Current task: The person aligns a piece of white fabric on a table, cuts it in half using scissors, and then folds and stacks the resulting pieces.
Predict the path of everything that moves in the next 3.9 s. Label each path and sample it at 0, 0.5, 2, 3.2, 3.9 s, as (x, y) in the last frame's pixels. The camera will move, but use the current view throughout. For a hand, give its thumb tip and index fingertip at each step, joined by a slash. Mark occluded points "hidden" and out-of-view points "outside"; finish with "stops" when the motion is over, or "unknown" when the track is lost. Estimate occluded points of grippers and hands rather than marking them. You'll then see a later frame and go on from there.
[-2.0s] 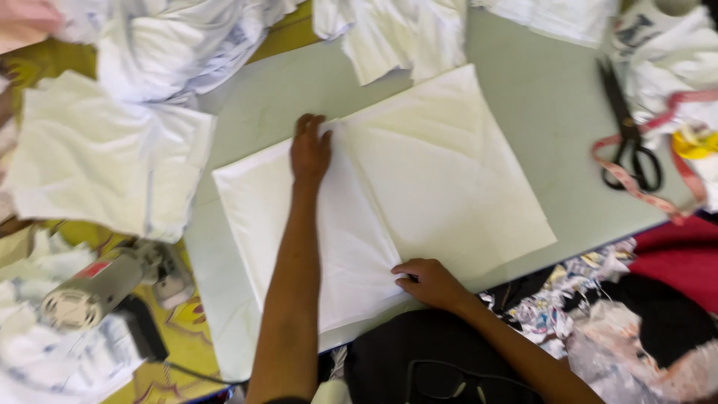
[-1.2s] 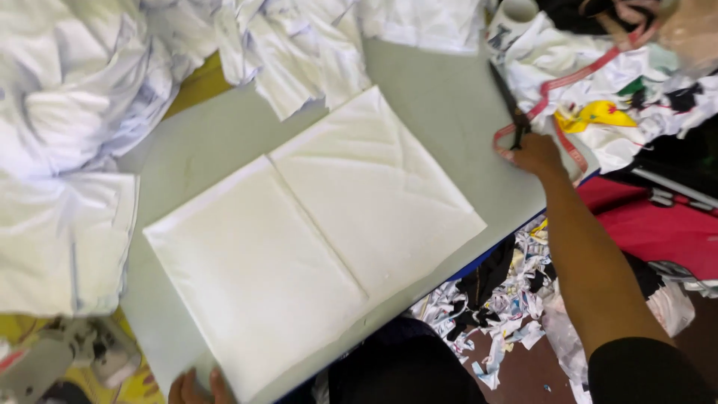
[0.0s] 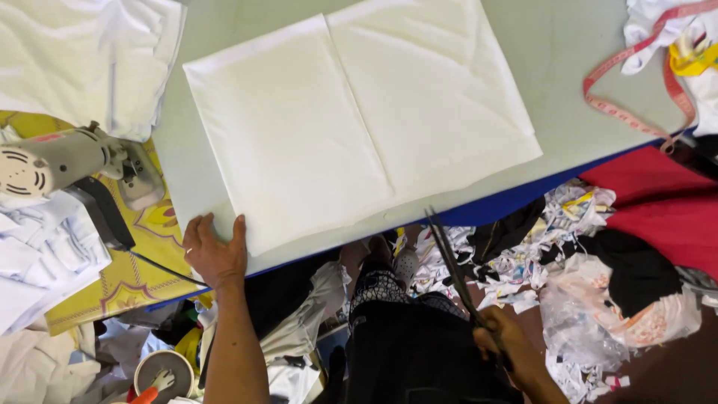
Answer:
black tailor scissors: (469, 303) (413, 240) (408, 218) (389, 170) (373, 148)
right hand: (476, 334)/(477, 333) (413, 274)/(418, 273) (391, 248)/(412, 258) (372, 193)/(397, 209) (359, 174)/(388, 189)

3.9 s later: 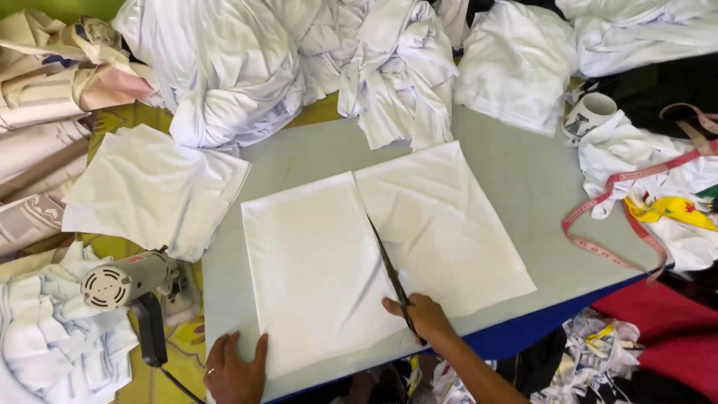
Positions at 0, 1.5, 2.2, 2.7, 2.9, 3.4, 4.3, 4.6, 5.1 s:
black tailor scissors: (394, 278) (374, 231) (366, 207) (358, 196) (360, 198) (361, 195) (363, 191) (393, 198) (582, 219)
left hand: (265, 339)/(235, 335) (260, 342)/(235, 337) (254, 340)/(237, 332) (262, 340)/(236, 334) (266, 338)/(236, 333) (268, 336)/(238, 329) (268, 338)/(238, 332) (268, 338)/(244, 326) (385, 294)/(385, 286)
right hand: (381, 300)/(406, 315) (361, 247)/(384, 262) (352, 215)/(379, 243) (344, 202)/(373, 229) (350, 212)/(374, 228) (350, 207)/(373, 223) (351, 203)/(375, 219) (391, 216)/(409, 226) (573, 252)/(573, 244)

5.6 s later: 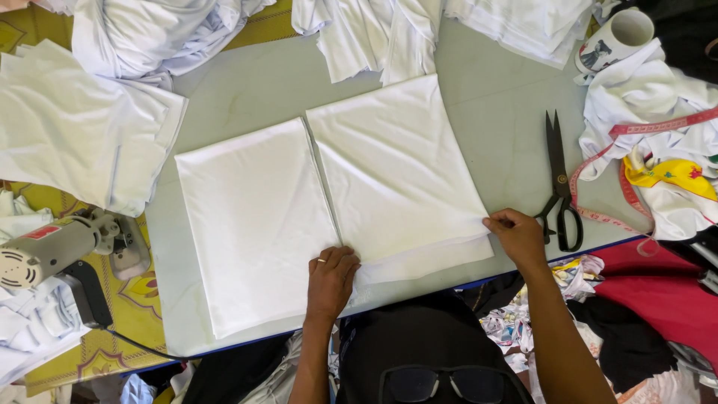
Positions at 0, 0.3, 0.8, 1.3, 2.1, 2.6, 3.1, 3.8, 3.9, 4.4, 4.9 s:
folded white fabric piece: (260, 224) (260, 224) (260, 224) (260, 224) (260, 224) (260, 224) (287, 314) (277, 284) (304, 299) (147, 181) (37, 143)
white fabric rectangle: (398, 177) (398, 181) (399, 190) (433, 272) (228, 206) (260, 226) (264, 228) (276, 267) (305, 286) (141, 159) (37, 137)
left hand: (356, 263)/(358, 262) (357, 273)/(357, 274) (357, 266)/(346, 265) (354, 327)/(345, 317) (157, 286)/(146, 277) (207, 305)/(201, 296) (209, 309)/(199, 300) (146, 348)/(124, 342) (129, 388)/(106, 377) outside (103, 291)/(97, 290)
right hand: (486, 221)/(489, 220) (493, 229)/(498, 229) (477, 242)/(485, 242) (544, 296)/(539, 263) (324, 249)/(322, 235) (335, 280)/(331, 274) (335, 287)/(335, 260) (364, 239)/(362, 205) (404, 219)/(403, 182) (116, 71)/(92, 41) (244, 123)/(253, 103)

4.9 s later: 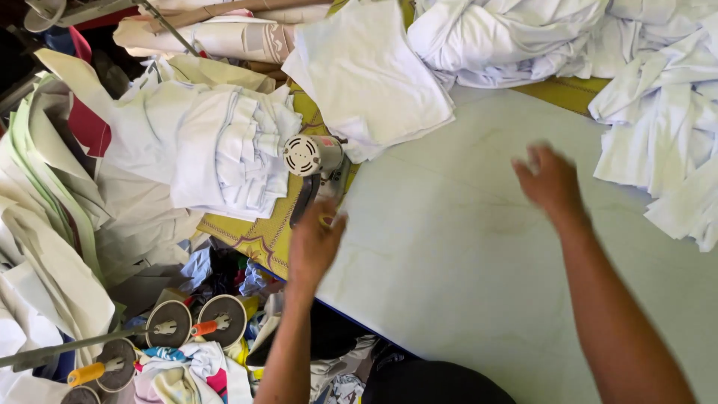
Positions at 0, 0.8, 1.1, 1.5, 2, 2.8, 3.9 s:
left hand: (348, 219)/(338, 213) (414, 321)/(390, 348) stops
right hand: (513, 164)/(529, 152) (493, 310)/(514, 284) (493, 310)/(518, 282) (494, 308)/(525, 280) (492, 306)/(534, 279) (546, 290)/(584, 281) (586, 285)/(645, 278)

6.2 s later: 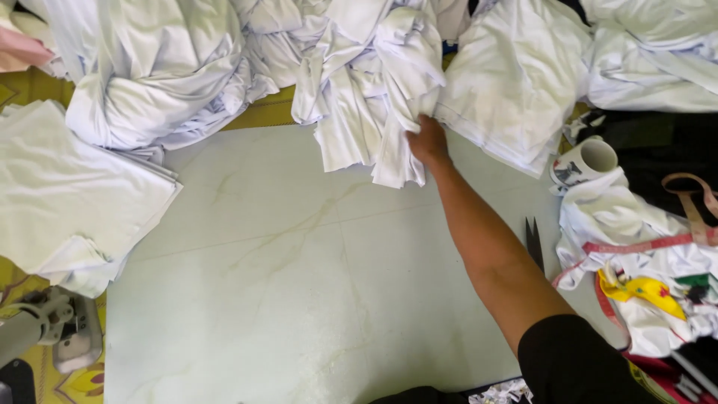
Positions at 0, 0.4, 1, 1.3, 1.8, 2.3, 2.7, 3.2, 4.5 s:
large white cloth: (398, 123) (390, 200) (402, 362) (343, 311) (327, 274) (328, 269) (326, 270) (327, 272) (328, 280)
right hand: (406, 132)/(420, 117) (420, 239)/(415, 233) outside/(533, 374) (492, 275)/(517, 240) (411, 350)/(409, 338) (415, 344)/(411, 336) (420, 336)/(417, 332) (419, 337)/(413, 333) (427, 337)/(419, 326)

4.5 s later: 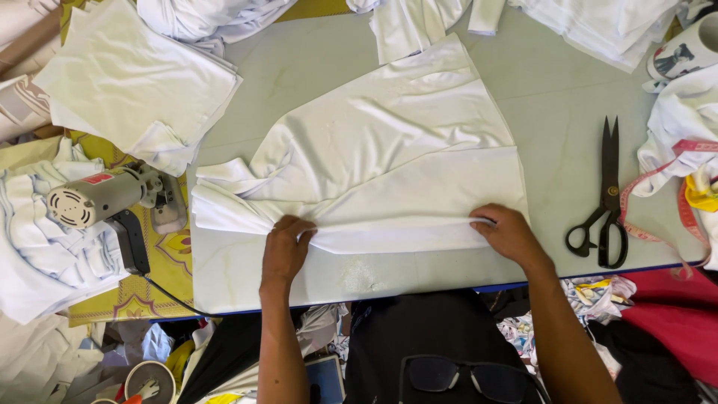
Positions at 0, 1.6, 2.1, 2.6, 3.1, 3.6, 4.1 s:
large white cloth: (381, 163) (408, 166) (323, 25) (402, 33) (384, 89) (407, 115) (423, 124)
left hand: (311, 230)/(316, 227) (316, 260)/(311, 233) outside (126, 190)/(124, 147) (265, 225)/(268, 213) (266, 236)/(261, 225) (256, 249)/(252, 252)
right hand: (478, 224)/(470, 215) (669, 110)/(654, 93) unknown

